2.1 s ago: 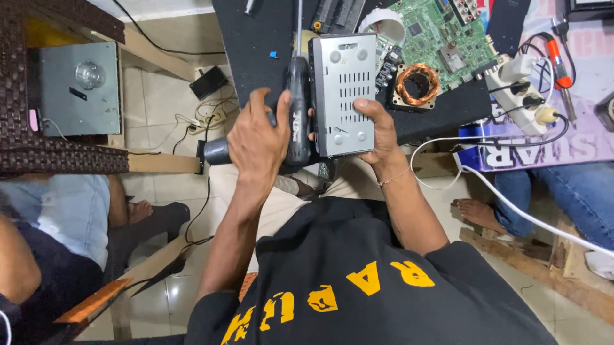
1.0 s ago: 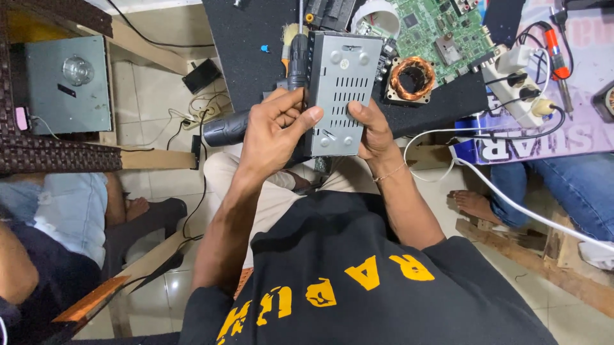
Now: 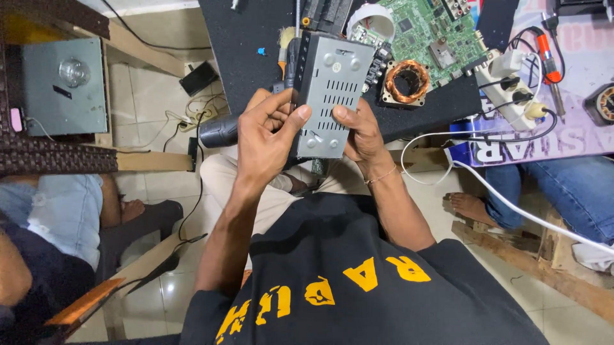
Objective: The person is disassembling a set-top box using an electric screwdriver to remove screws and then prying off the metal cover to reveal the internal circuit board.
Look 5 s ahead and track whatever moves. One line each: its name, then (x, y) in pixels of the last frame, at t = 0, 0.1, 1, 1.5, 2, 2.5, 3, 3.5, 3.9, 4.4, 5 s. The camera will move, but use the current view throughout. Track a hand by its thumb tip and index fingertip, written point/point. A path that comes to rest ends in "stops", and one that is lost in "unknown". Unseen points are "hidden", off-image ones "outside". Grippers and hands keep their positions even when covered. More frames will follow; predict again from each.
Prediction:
set-top box chassis with circuit board: (332, 96) (334, 95) (328, 117) (327, 123) (355, 95) (350, 83) (361, 78) (349, 71) (354, 54) (370, 47) (398, 49)
black cordless electric screwdriver: (290, 75) (290, 75) (290, 75) (290, 75) (290, 75) (287, 103) (283, 105) (203, 130) (180, 198) (207, 242) (221, 241)
left hand: (306, 109)/(295, 88) (306, 108)/(294, 87) (307, 102)/(295, 74) (291, 113)/(291, 74) (279, 107)/(259, 60) (272, 135)/(260, 83) (255, 138)/(256, 97) (235, 156)/(244, 142) (223, 222)/(223, 201) (225, 243)/(215, 239) (234, 253)/(219, 248)
right hand: (334, 107)/(323, 92) (334, 106)/(323, 91) (334, 106)/(319, 100) (377, 119)/(333, 114) (393, 122)/(313, 87) (377, 94)/(330, 61) (386, 82)/(355, 57) (387, 64)/(346, 52) (394, 46)/(347, 30) (414, 37)/(364, 25) (449, 40)/(400, 27)

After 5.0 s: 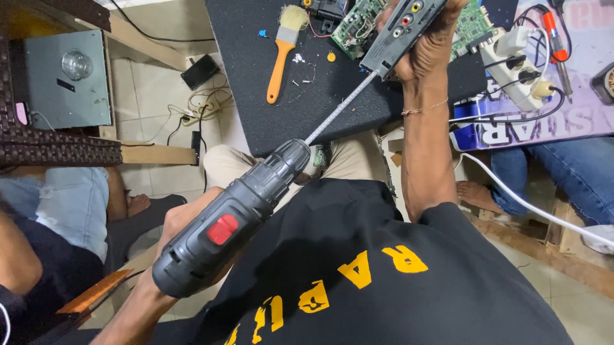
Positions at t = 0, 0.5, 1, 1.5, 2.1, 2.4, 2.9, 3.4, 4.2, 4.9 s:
set-top box chassis with circuit board: (404, 23) (392, 26) (371, 34) (376, 30) (372, 27) (374, 24) (370, 25) (364, 20) (366, 16) (371, 16)
vented metal set-top box cover: hidden hidden hidden hidden hidden hidden hidden (381, 23) (385, 21) (393, 19)
black cordless electric screwdriver: (230, 218) (243, 230) (233, 224) (223, 211) (226, 207) (232, 212) (229, 213) (220, 207) stops
left hand: (243, 231)/(229, 225) (239, 230)/(246, 220) (228, 229)/(218, 234) (244, 233)/(232, 231) (254, 228)/(265, 210) (257, 228)/(253, 216) (251, 237)/(246, 226) (244, 231)/(239, 220) (239, 231)/(232, 222) (246, 227)/(235, 225)
right hand: (456, 9)/outside (445, 12)/outside (413, 25)/outside (418, 14)/outside (410, 7)/outside (410, 2)/outside (409, 6)/outside (405, 5)/outside (381, 64)/(377, 46) (391, 59)/(391, 47)

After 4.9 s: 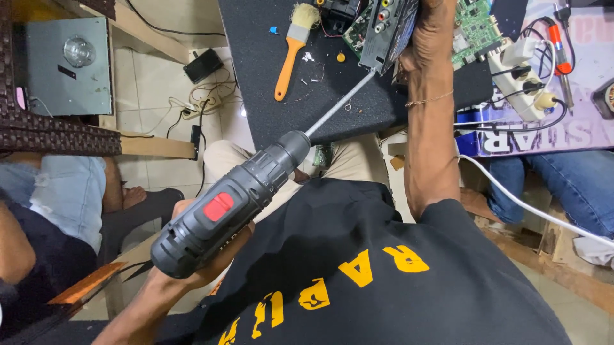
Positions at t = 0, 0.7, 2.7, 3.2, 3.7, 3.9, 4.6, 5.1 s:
set-top box chassis with circuit board: (383, 21) (382, 21) hidden hidden (367, 36) (367, 38) (307, 64) (324, 52)
vented metal set-top box cover: (404, 25) (404, 24) hidden hidden (389, 40) (390, 42) (334, 59) (349, 52)
black cordless electric screwdriver: (228, 205) (227, 204) (238, 190) (234, 184) (226, 185) (224, 188) (221, 211) (202, 205)
left hand: (251, 226)/(240, 223) (246, 227)/(237, 224) (240, 215)/(234, 200) (245, 209)/(233, 212) (242, 210)/(224, 220) (239, 215)/(227, 213) (232, 232)/(219, 224) (216, 228)/(203, 220)

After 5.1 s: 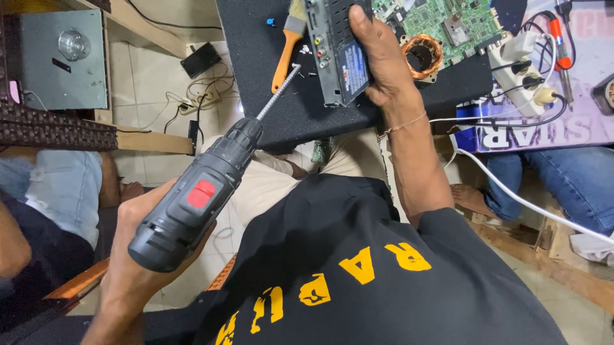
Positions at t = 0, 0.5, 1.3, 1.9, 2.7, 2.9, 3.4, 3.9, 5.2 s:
set-top box chassis with circuit board: (321, 40) (357, 35) (332, 54) (331, 54) (336, 46) (335, 46) (332, 53) stops
vented metal set-top box cover: (347, 40) (352, 44) (360, 49) (359, 49) (363, 41) (363, 41) (360, 48) (358, 51) (361, 45)
black cordless electric screwdriver: (196, 196) (191, 194) (141, 209) (143, 209) (152, 202) (153, 205) (149, 204) (149, 204) (161, 208)
left hand: (210, 221)/(197, 212) (210, 211)/(195, 216) (195, 222)/(198, 211) (199, 218)/(194, 218) (200, 214)/(198, 211) (203, 215)/(184, 216) (201, 213)/(185, 213) (199, 214)/(185, 221) (199, 218)/(167, 235)
right hand: (353, 17)/(331, 35) (379, 9)/(345, 24) (366, 37)/(350, 22) (365, 41)/(352, 22) (372, 32)/(361, 21) (371, 33)/(358, 21) (367, 40)/(353, 23) (364, 43)/(349, 28) (363, 49)/(356, 28)

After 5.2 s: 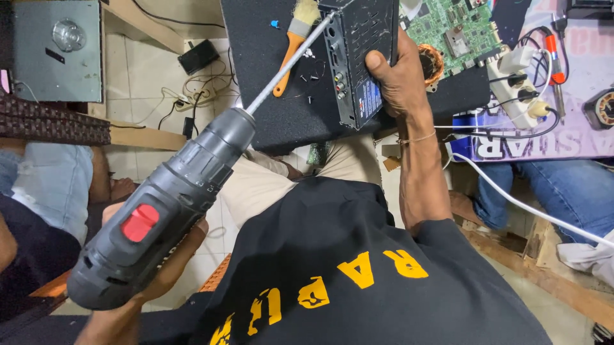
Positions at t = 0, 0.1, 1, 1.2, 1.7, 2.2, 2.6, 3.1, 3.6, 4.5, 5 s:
set-top box chassis with circuit board: (339, 65) (340, 65) (346, 63) (347, 57) (362, 54) (377, 67) (347, 69) (318, 63) (310, 64) (363, 92) (375, 95)
vented metal set-top box cover: (368, 54) (370, 53) (377, 53) (378, 47) (396, 47) (407, 58) (370, 62) (345, 55) (339, 56) (385, 84) hidden
black cordless electric screwdriver: (161, 209) (160, 209) (161, 210) (154, 210) (196, 179) (225, 172) (216, 185) (211, 189) (193, 158) (283, 65) (282, 48)
left hand: (200, 220)/(167, 237) (196, 218)/(168, 227) (203, 221)/(175, 232) (194, 217)/(165, 236) (222, 204)/(218, 196) (240, 199)/(230, 196) (232, 211)/(213, 212) (227, 213)/(204, 216) (217, 179)/(202, 187) (249, 79)/(256, 59) (247, 64)/(259, 32)
right hand: (371, 59)/(363, 37) (374, 60)/(366, 38) (380, 54)/(377, 27) (383, 49)/(379, 27) (401, 48)/(402, 27) (415, 60)/(397, 48) (379, 60)/(343, 42) (347, 56)/(342, 70) (348, 59)/(342, 52) (390, 76)/(353, 75) (395, 71)/(355, 89)

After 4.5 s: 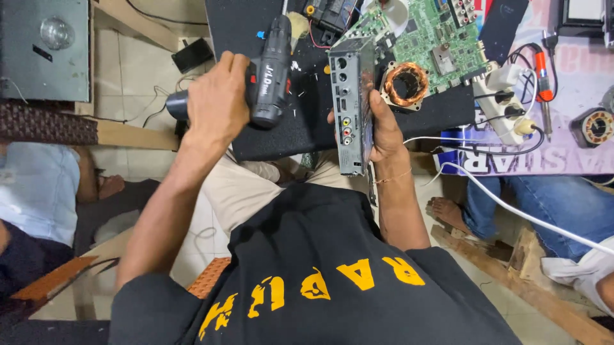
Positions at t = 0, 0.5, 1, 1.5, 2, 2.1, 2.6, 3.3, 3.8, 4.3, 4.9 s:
set-top box chassis with circuit board: (347, 107) (359, 111) (365, 119) (357, 108) (331, 117) (325, 122) (310, 127) (291, 124) (277, 119) (260, 124) (257, 118)
vented metal set-top box cover: (368, 101) hidden hidden hidden hidden hidden (327, 120) (338, 117) (333, 113) (362, 102) (379, 100)
black cordless electric screwdriver: (267, 79) (266, 61) (264, 58) (249, 66) (223, 74) stops
left hand: (234, 90)/(240, 71) (231, 76)/(244, 44) (231, 95)/(245, 35) (228, 100)/(239, 46) (325, 147)/(303, 83) (321, 143)/(306, 87) (314, 147)/(285, 80) (298, 149)/(267, 76) (266, 128)/(265, 82) (267, 120)/(274, 102) (255, 130)/(256, 109)
right hand: (373, 93)/(338, 90) (379, 88)/(339, 104) (382, 95)/(339, 106) (375, 90)/(330, 99) (335, 112)/(334, 113) (346, 100)/(325, 105) (318, 138)/(305, 83) (356, 103)/(311, 82) (348, 98)/(347, 129) (366, 90)/(330, 93) (366, 111)/(365, 76)

